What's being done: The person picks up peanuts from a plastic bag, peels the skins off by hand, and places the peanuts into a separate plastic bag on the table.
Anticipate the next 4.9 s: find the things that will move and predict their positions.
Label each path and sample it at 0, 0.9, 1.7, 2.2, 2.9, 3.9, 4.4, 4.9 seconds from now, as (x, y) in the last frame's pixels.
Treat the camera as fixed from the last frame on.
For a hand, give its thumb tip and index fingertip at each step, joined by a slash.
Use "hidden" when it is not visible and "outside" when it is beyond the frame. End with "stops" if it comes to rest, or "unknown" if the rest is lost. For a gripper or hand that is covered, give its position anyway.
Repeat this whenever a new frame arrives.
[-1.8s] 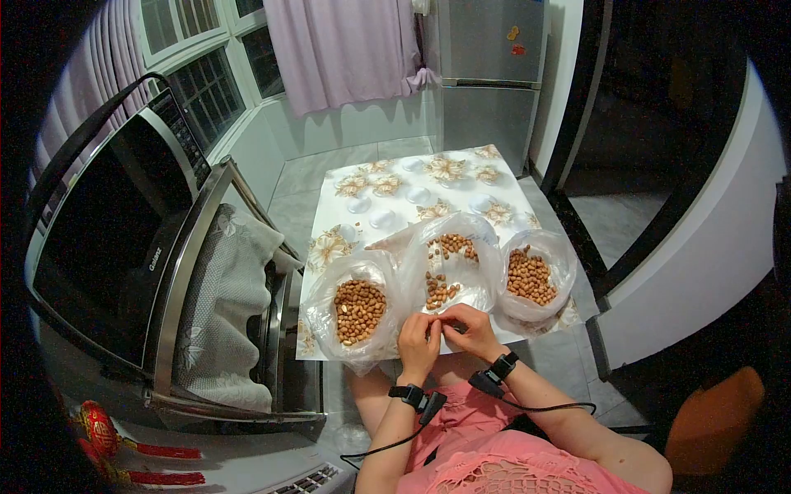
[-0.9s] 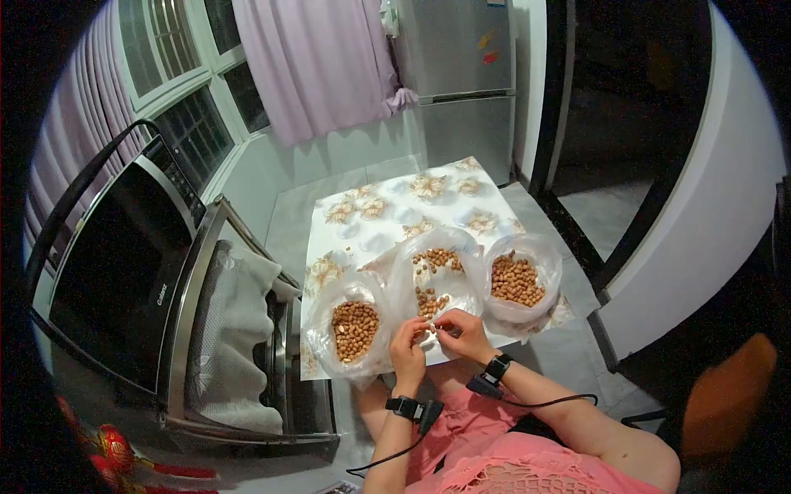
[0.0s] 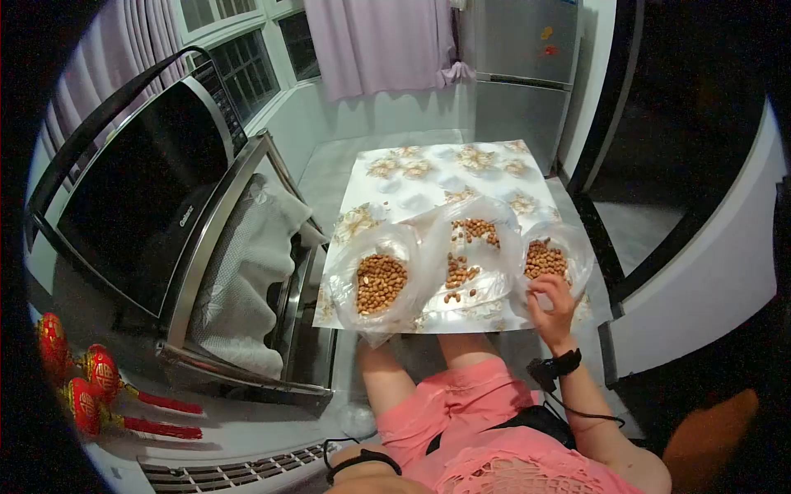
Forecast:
peanut: hidden hidden hidden (473, 291) (465, 286) (453, 290) stops
left hand: outside outside (467, 441)/(485, 436) (456, 303)/(457, 295) (460, 295)/(459, 291) (449, 301)/(450, 290) stops
right hand: (530, 294)/(531, 286) (476, 294)/(474, 288) (480, 290)/(481, 283) (478, 291)/(479, 270) (471, 292)/(471, 280) (461, 301)/(463, 286) stops

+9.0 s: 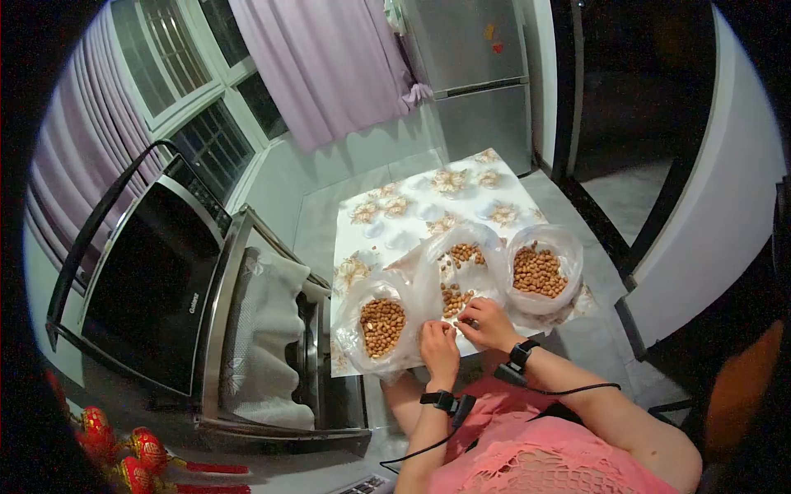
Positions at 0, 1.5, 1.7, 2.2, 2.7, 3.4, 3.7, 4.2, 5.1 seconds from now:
peanut: hidden (447, 333) (447, 333) (447, 333) (446, 329) (448, 333) (450, 334) (453, 333) (383, 317)
left hand: (451, 329)/(446, 326) (373, 349)/(363, 338) (364, 344)/(356, 329) (363, 341)/(356, 328) (450, 333)/(449, 325) (450, 329)/(444, 332) (451, 329)/(445, 334) (452, 331)/(446, 335) (383, 320)/(371, 315)

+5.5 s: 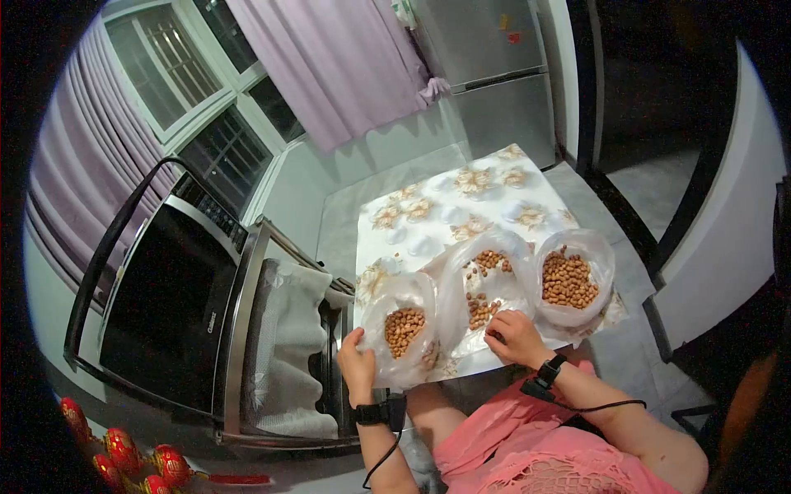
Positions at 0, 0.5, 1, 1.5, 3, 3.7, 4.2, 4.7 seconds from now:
left hand: (367, 348)/(360, 330) (368, 343)/(368, 328) (484, 338)/(482, 330) (487, 336)/(484, 333) (479, 336)/(474, 333) (484, 339)/(480, 334) (481, 339)/(478, 332) (476, 339)/(474, 331)

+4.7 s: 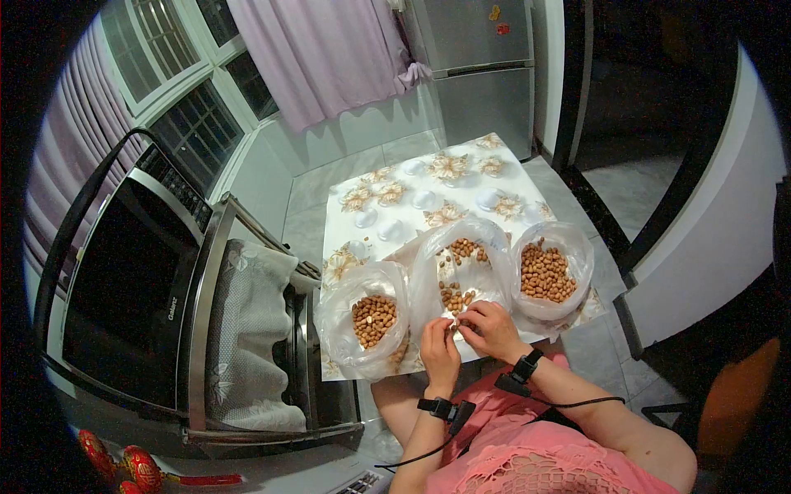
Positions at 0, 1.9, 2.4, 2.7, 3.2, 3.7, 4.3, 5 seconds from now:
left hand: (450, 330)/(449, 322) (401, 352)/(395, 340) unknown

